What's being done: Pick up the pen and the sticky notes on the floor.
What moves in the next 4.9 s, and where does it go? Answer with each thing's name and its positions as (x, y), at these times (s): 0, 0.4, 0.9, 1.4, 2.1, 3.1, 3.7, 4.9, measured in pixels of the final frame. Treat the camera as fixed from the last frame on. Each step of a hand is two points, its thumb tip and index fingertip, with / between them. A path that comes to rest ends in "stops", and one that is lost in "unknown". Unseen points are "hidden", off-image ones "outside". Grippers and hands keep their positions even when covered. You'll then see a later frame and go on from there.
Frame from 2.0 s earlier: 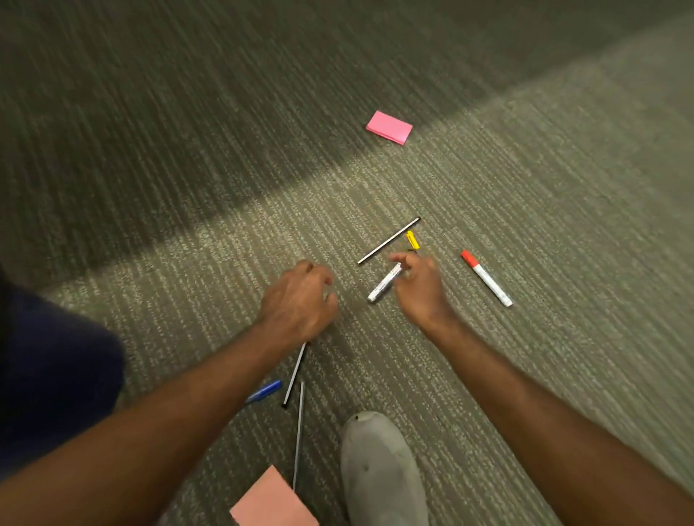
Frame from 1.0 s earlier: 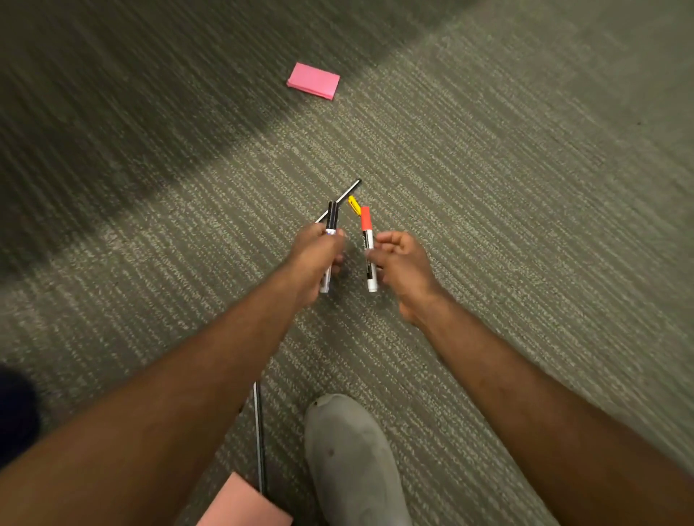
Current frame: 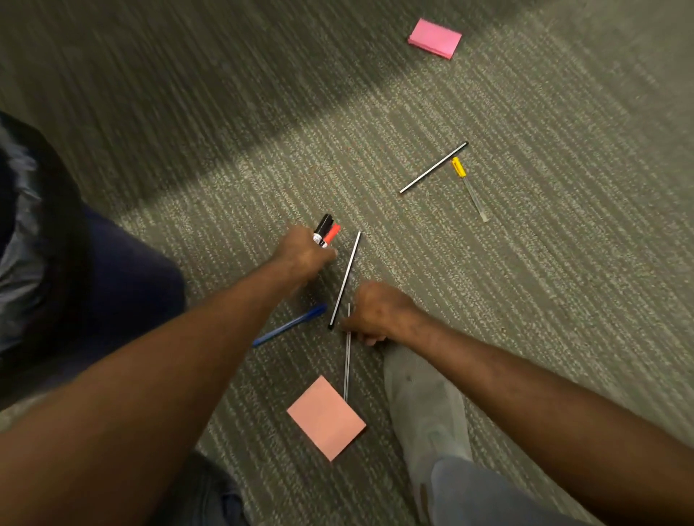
white marker with black cap: (317, 237) (342, 236) (340, 211) (339, 182) (333, 207) (312, 291) (308, 231) (292, 201)
white marker with red cap: (327, 239) (353, 234) (352, 197) (349, 170) (341, 200) hidden hidden hidden
black and silver striped pencil: (348, 352) (404, 262) (446, 183) (407, 138) (358, 220) (319, 292) (316, 252) (304, 223)
black and silver striped pencil: (345, 280) (345, 281) (355, 252) (358, 207) (362, 226) (324, 292) (321, 248) (308, 223)
black and silver striped pencil: (434, 167) (434, 167) (433, 169) (390, 137) (353, 221) (322, 290) (318, 249) (307, 223)
pen with blue cap: (288, 325) (288, 325) (288, 325) (288, 325) (288, 325) (312, 308) (327, 247) hidden
clear pen with yellow cap: (471, 190) (471, 190) (471, 190) (471, 190) (471, 190) (470, 193) (347, 243) (311, 213)
left hand: (338, 253)/(322, 252) (367, 259)/(340, 258) (359, 219)/(357, 222) (361, 167)/(358, 172) (354, 195)/(357, 200) (321, 309)/(308, 301) (341, 216)/(328, 219) (325, 193)/(307, 199)
right hand: (343, 324)/(359, 330) (405, 223)/(409, 227) (424, 194)/(416, 174) (393, 144)/(386, 143) (363, 203)/(358, 195) (466, 211)/(455, 198) (350, 253)/(351, 236) (324, 405)/(312, 386)

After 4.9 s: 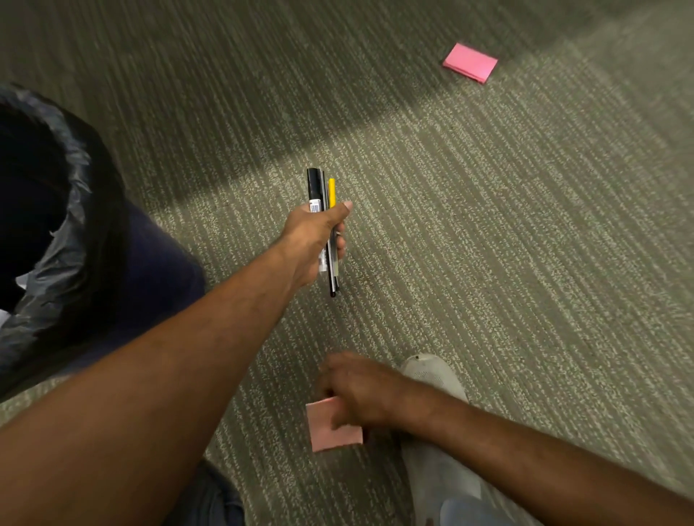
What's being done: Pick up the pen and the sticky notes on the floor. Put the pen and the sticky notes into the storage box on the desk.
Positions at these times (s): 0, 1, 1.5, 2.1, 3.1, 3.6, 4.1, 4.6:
white marker with black cap: (317, 212) outside outside outside hidden hidden hidden hidden
black and silver striped pencil: (327, 234) outside (409, 3) (403, 27) hidden hidden hidden hidden
black and silver striped pencil: (330, 234) outside (410, 4) (403, 27) hidden hidden hidden hidden
black and silver striped pencil: (329, 234) outside (409, 3) (403, 27) hidden hidden hidden hidden
clear pen with yellow cap: (334, 224) outside outside outside hidden hidden hidden hidden
peach square sticky note pad: (335, 423) (501, 47) (469, 66) (467, 61) hidden hidden hidden hidden
left hand: (350, 206)/(331, 211) outside outside (426, 5)/(418, 10) unknown
right hand: (330, 419)/(319, 397) (502, 52)/(512, 39) (468, 68)/(487, 53) (471, 64)/(489, 43) unknown

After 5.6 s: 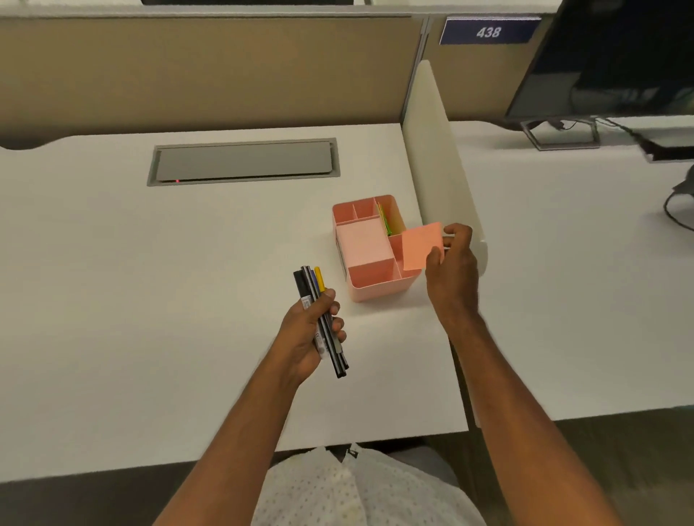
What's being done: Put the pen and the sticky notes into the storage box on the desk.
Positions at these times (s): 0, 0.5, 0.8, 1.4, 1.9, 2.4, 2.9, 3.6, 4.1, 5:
white marker with black cap: (309, 308) (333, 310) (341, 317) (361, 314) (341, 304) (314, 301) (310, 291) (312, 284) (316, 281) (312, 273)
white marker with red cap: hidden hidden hidden (360, 300) (346, 296) (320, 294) (317, 286) (320, 278) (324, 279) (319, 270)
black and silver striped pencil: (323, 323) (345, 322) (352, 327) (369, 325) (354, 313) (331, 308) (329, 297) (332, 291) (362, 246) (373, 203)
black and silver striped pencil: (326, 322) (349, 319) (358, 323) (376, 321) (362, 310) (335, 304) (332, 293) (335, 289) (364, 246) (374, 203)
black and silver striped pencil: (324, 323) (347, 321) (356, 325) (373, 323) (358, 311) (333, 306) (331, 295) (334, 291) (364, 246) (373, 204)
pen with blue cap: (323, 304) (348, 305) (361, 311) (381, 308) (373, 289) (378, 204) (348, 197) (337, 207) stops
clear pen with yellow cap: (329, 308) (353, 303) (363, 304) (383, 296) (377, 280) (389, 197) (353, 193) (351, 206) stops
peach square sticky note pad: (423, 246) (416, 250) (407, 254) stops
bright pink sticky note pad: hidden (431, 241) (423, 248) (409, 261) stops
left hand: (335, 293)/(331, 299) (359, 291)/(357, 293) (367, 294)/(368, 291) (387, 299)/(385, 288) (369, 287)/(371, 272) (338, 284)/(344, 277) (332, 271)/(339, 264) (336, 268)/(342, 276) (339, 265)/(349, 265) (333, 259)/(337, 265)
right hand: (435, 247)/(450, 230) (421, 249)/(432, 234) (404, 251)/(416, 245) (378, 279)/(370, 292) (375, 264)/(362, 275) (385, 194)/(383, 195) (345, 194)/(354, 189) (317, 253)/(312, 267) (366, 209)/(356, 214) (384, 174)/(388, 166)

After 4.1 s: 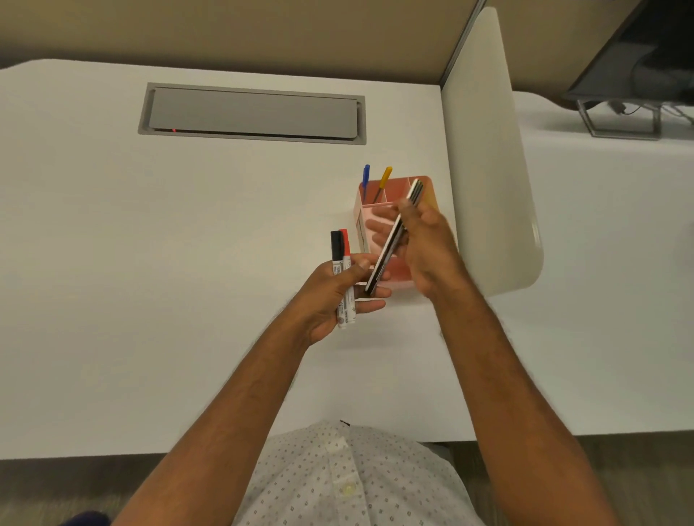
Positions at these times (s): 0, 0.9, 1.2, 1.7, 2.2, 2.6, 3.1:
white marker with black cap: (339, 277) (334, 266) (344, 265) (387, 268) (413, 260) (398, 269) (387, 270)
white marker with red cap: (348, 274) (342, 262) (353, 259) (393, 278) (416, 270) (399, 275) (387, 277)
black and silver striped pencil: (393, 237) (404, 183) (408, 175) stops
black and silver striped pencil: (397, 239) (407, 185) (414, 177) stops
black and silver striped pencil: (395, 237) (405, 184) (411, 176) stops
left hand: (369, 262)/(380, 262) (360, 251)/(364, 259) (380, 259)/(374, 266) (407, 287)/(399, 284) (370, 253)/(360, 251) (369, 254)/(360, 248) (371, 251)/(360, 244)
right hand: (408, 197)/(393, 201) (426, 151)/(431, 141) (406, 190)/(412, 175) (406, 241)/(398, 231) (435, 242)/(431, 235) (411, 254)/(411, 242) (394, 261)/(412, 238)

